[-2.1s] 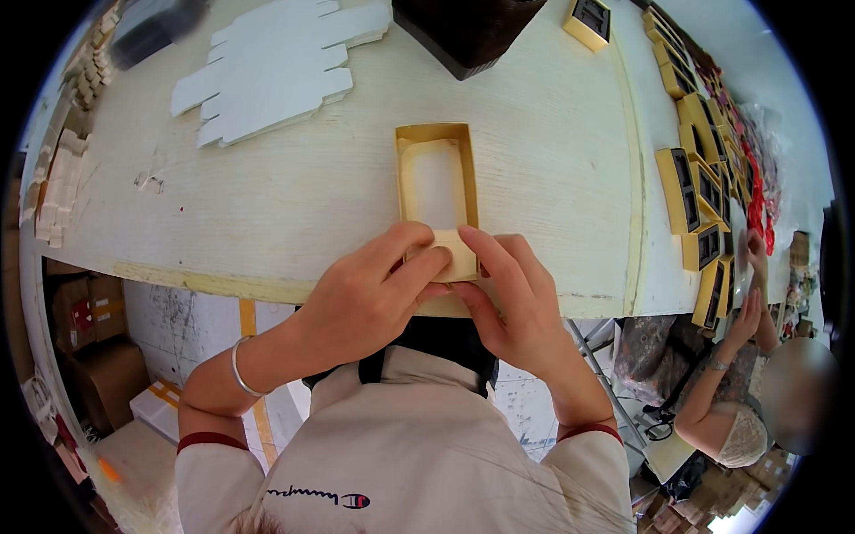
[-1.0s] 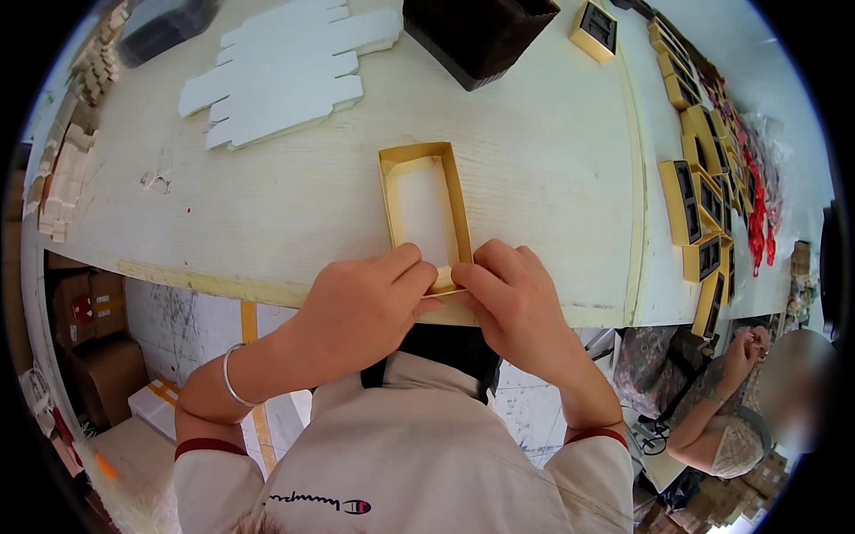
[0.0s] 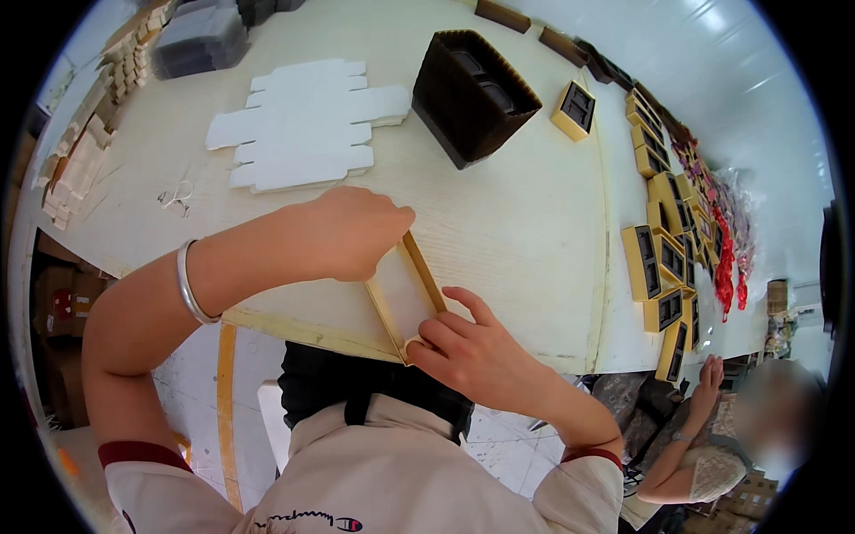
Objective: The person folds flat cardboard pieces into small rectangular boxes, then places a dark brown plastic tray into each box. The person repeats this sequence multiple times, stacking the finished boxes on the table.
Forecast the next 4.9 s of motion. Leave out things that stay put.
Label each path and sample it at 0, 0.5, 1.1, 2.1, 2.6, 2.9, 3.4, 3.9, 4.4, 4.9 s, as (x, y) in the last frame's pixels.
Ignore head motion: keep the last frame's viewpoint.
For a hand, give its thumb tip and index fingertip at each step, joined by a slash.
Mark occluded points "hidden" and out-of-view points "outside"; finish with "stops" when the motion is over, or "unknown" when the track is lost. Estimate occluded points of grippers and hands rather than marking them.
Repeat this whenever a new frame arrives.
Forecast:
gold cardboard box: (403, 291) (423, 301) (479, 258) (422, 299) (423, 301) (420, 302) (425, 312) (432, 335) (426, 320) (428, 336)
dark brown plastic tray: (486, 77) (483, 71) (480, 303) (431, 350) (422, 352) (419, 350) (418, 361) (434, 321) (452, 335) (436, 322)
left hand: (358, 251)/(377, 237) (364, 300)/(372, 237) (415, 350)/(439, 242) (388, 385)/(405, 325) (383, 385)/(412, 328) (380, 384)/(410, 328) (375, 386)/(410, 336) (396, 353)/(414, 288) (371, 347)/(415, 260) (384, 352)/(418, 275)
right hand: (429, 361)/(420, 350) (499, 122)/(512, 118) (554, 258)/(535, 277) (476, 289)/(474, 258) (471, 271)/(463, 252) (477, 290)/(453, 259) (474, 299)/(444, 251) (476, 353)/(476, 290) (491, 363)/(492, 323) (478, 359)/(477, 321)

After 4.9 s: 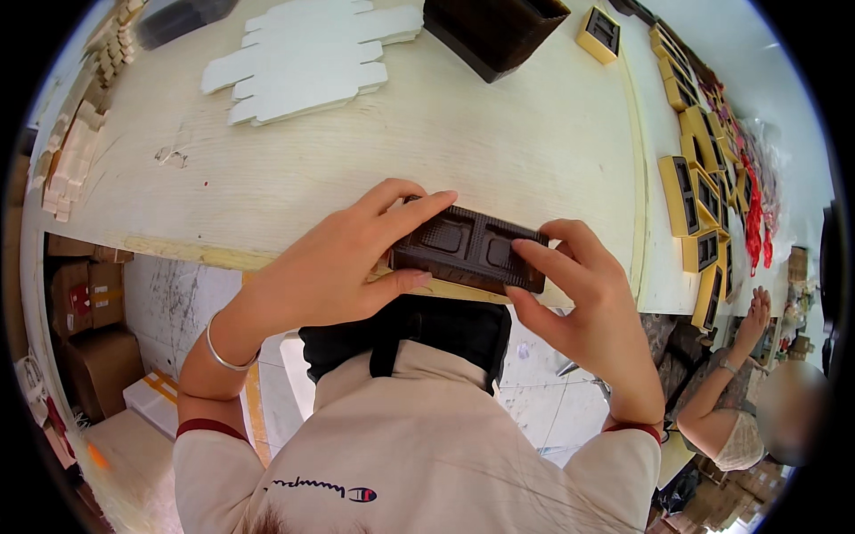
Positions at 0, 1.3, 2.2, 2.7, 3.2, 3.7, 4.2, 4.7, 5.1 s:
gold cardboard box: (465, 263) (463, 239) (465, 225) (467, 235) (476, 232) (479, 224) (476, 214) (484, 214) (485, 210)
dark brown plastic tray: (472, 248) (468, 230) (467, 221) (468, 232) (476, 227) (479, 221) (475, 211) (483, 211) (484, 207)
left hand: (413, 288)/(448, 197) (386, 269)/(444, 230) (393, 254)/(436, 226) (405, 258)/(425, 234) (418, 286)/(442, 203) (428, 278)/(428, 237) (438, 279)/(428, 247) (445, 282)/(439, 253) (439, 274)/(440, 242)
right hand: (519, 293)/(518, 248) (529, 263)/(519, 240) (519, 275)/(518, 240) (498, 280)/(496, 240) (436, 289)/(428, 260) (444, 274)/(455, 257) (456, 277)/(462, 259) (455, 277)/(459, 244) (454, 291)/(454, 245)

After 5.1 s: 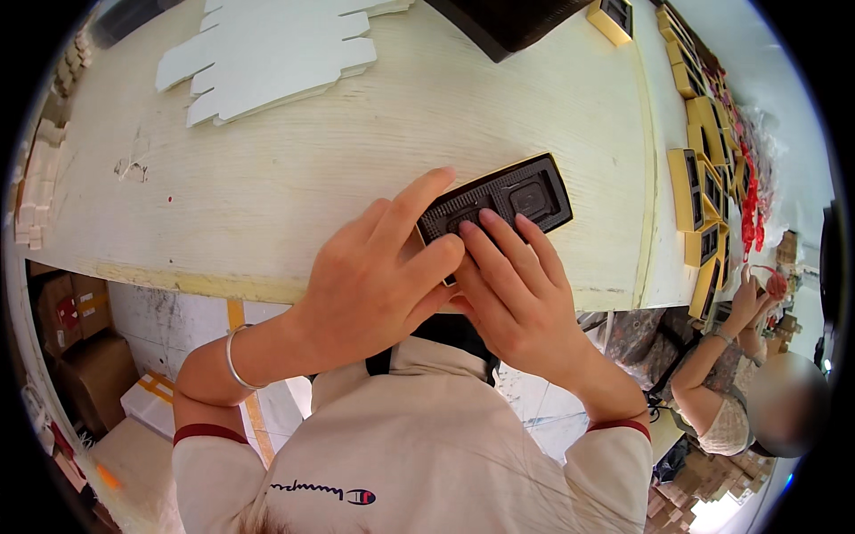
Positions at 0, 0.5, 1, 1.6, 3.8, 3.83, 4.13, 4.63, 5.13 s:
gold cardboard box: (494, 218) (493, 222) (602, 182) (659, 177) stops
dark brown plastic tray: (494, 215) (496, 222) (610, 180) (668, 176) stops
white and gold foldable cardboard box: (279, 44) (279, 44) (279, 44) (272, 18) (448, 259) (446, 258) (442, 256) (441, 262) (466, 226)
left hand: (440, 281)/(442, 252) (436, 247)/(445, 195) (357, 138)/(364, 70) (229, 81)/(230, 71) (436, 205)/(459, 190) (441, 204)/(464, 192) (442, 220)/(455, 213) (443, 256)/(448, 232) (461, 331)/(434, 249)
right hand: (456, 297)/(457, 250) (476, 265)/(511, 167) (579, 213)/(616, 165) (602, 192)/(628, 145) (484, 321)/(488, 307) (483, 312)/(486, 298) (460, 308)/(458, 280) (455, 287)/(466, 279) (493, 292)/(487, 276)

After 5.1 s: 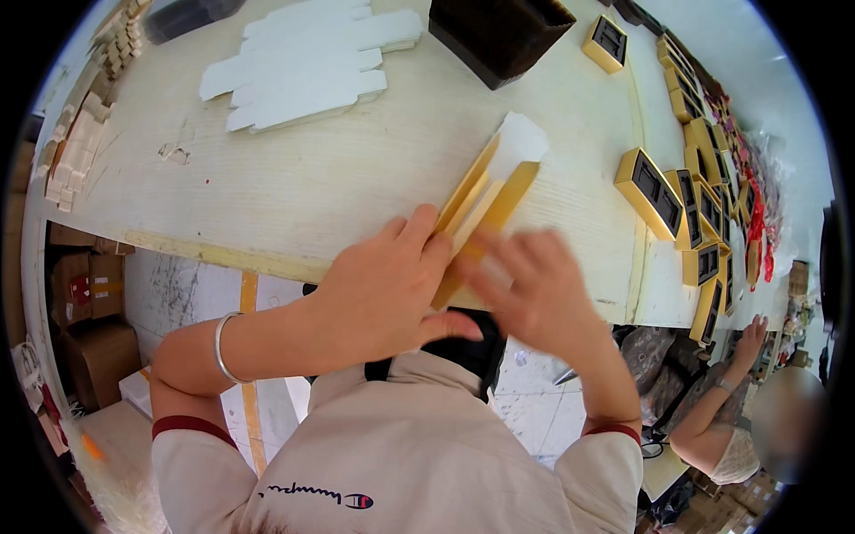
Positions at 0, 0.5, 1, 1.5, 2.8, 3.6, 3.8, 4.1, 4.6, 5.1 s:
white and gold foldable cardboard box: (465, 234) (475, 218) (471, 213) (454, 220) (458, 212) (455, 217) (463, 191) (457, 200) (454, 194) (450, 199)
left hand: (454, 330)/(434, 253) (410, 278)/(427, 270) (447, 282)/(453, 278) (451, 304)/(456, 279) (430, 300)/(435, 284) (391, 239)/(422, 220) (426, 294)/(442, 272) (416, 289)/(424, 263) (450, 267)/(454, 256) (438, 282)/(448, 253)
right hand: (485, 294)/(479, 276) (478, 305)/(492, 291) (463, 295)/(480, 275) (472, 310)/(473, 293) (477, 301)/(475, 287) (500, 283)/(511, 270) (470, 315)/(474, 279) (482, 282)/(484, 256) (469, 271)/(472, 242) (471, 294)/(465, 269)

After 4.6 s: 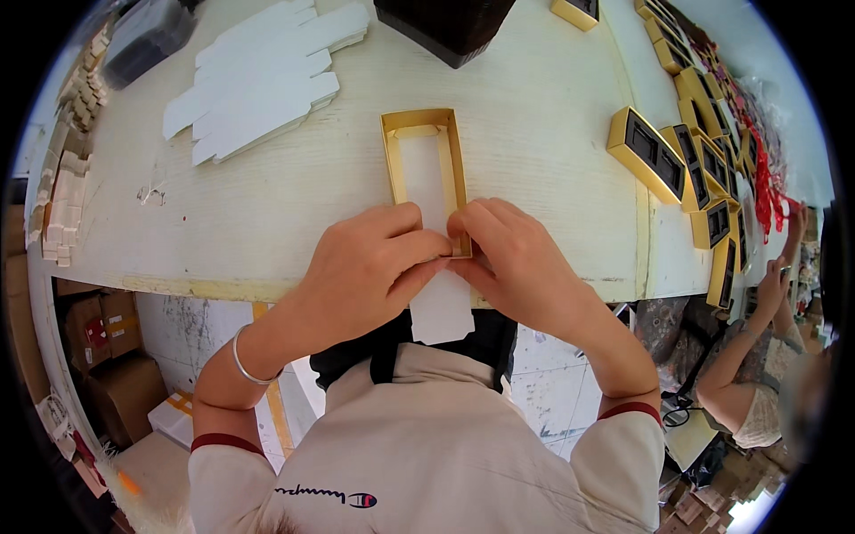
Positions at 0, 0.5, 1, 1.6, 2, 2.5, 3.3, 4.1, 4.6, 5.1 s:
white and gold foldable cardboard box: (426, 187) (421, 193) (424, 188) (431, 190) (581, 159) (657, 111) (450, 202) (445, 216) (443, 225) (457, 225)
dark brown plastic tray: hidden hidden hidden hidden outside outside outside (463, 195) (447, 196) (457, 212)
left hand: (434, 264)/(436, 253) (421, 283)/(428, 251) (415, 251)/(422, 227) (391, 279)/(406, 269) (370, 197)/(371, 155) (261, 157)/(259, 113) (389, 257)/(402, 216) (417, 307)/(364, 107) (404, 242)/(435, 132) (401, 262)/(419, 172)
right hand: (456, 265)/(453, 235) (460, 289)/(446, 267) (447, 267)/(446, 234) (464, 278)/(455, 267) (601, 237)/(599, 225) (682, 131)/(687, 101) (483, 181)/(487, 127) (612, 120)/(569, 149) (502, 234)/(497, 182) (509, 244)/(500, 211)

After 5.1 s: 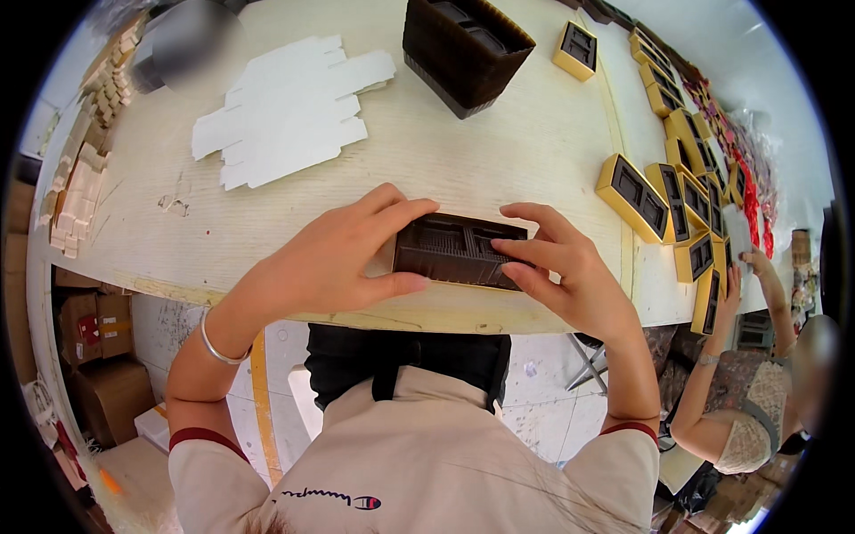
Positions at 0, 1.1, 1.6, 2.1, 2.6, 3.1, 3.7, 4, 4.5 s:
white and gold foldable cardboard box: (461, 260) (461, 262) (654, 107) (629, 96) stops
dark brown plastic tray: (462, 250) (461, 259) (564, 162) (635, 92) stops
white and gold foldable cardboard box: (291, 111) (291, 111) (288, 104) (400, 263) (409, 275) (415, 287) (423, 280) (421, 284) (427, 275)
left hand: (410, 290)/(430, 212) (436, 338)/(449, 252) (276, 175)/(278, 144) (391, 324)/(396, 305) (389, 330)/(390, 316) (389, 301)/(386, 283) (410, 244)/(433, 240) (411, 257)/(430, 255) (406, 314)/(419, 274)
right hand: (505, 278)/(498, 250) (488, 311)/(500, 277) (606, 167)/(621, 128) (448, 322)/(434, 299) (447, 325)/(443, 311) (428, 364)/(416, 303) (443, 316)/(440, 299) (445, 340)/(435, 321) (465, 284)/(480, 272)

